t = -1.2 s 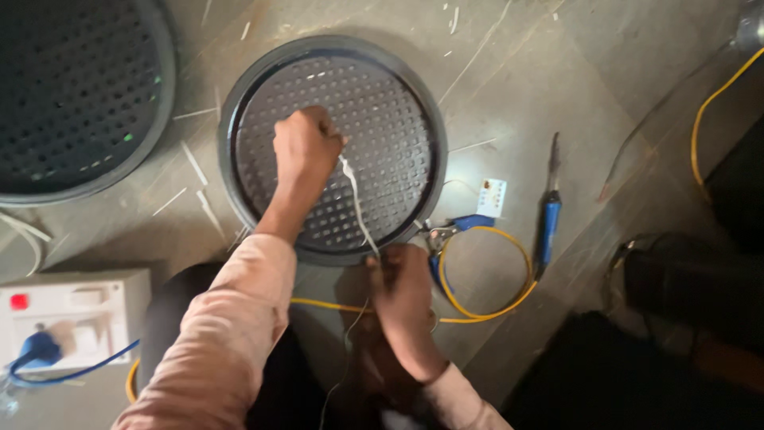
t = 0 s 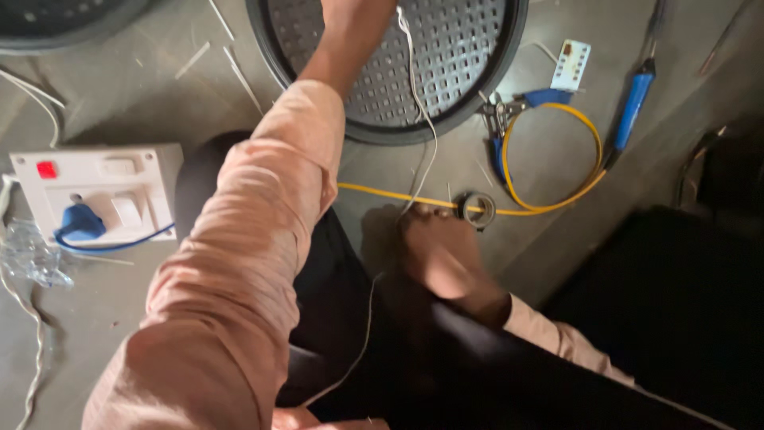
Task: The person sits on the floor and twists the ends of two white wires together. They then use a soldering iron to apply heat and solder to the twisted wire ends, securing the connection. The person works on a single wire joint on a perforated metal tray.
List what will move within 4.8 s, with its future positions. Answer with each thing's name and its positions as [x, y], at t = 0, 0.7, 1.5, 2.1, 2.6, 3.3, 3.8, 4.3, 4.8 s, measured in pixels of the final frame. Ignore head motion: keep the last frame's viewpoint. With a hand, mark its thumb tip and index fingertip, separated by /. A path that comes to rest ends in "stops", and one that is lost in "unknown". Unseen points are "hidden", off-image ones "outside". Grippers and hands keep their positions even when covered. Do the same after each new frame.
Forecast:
white wire with twisted joint: hidden [407, 41] [411, 28] [414, 24] [398, 46] [436, 113] [440, 140] [445, 143] [429, 132]
black electrical tape roll: [477, 210] [498, 215] [511, 202] [509, 201] [509, 201] [541, 165] [468, 170] [501, 206] [455, 197]
right hand: [406, 250]/[414, 237] [480, 222]/[502, 225] [482, 190]/[496, 196] [521, 135]/[521, 127] [541, 160]/[535, 148] [517, 157]/[513, 138] [462, 169]/[448, 159] [482, 184]/[466, 175] [441, 195]/[444, 199]

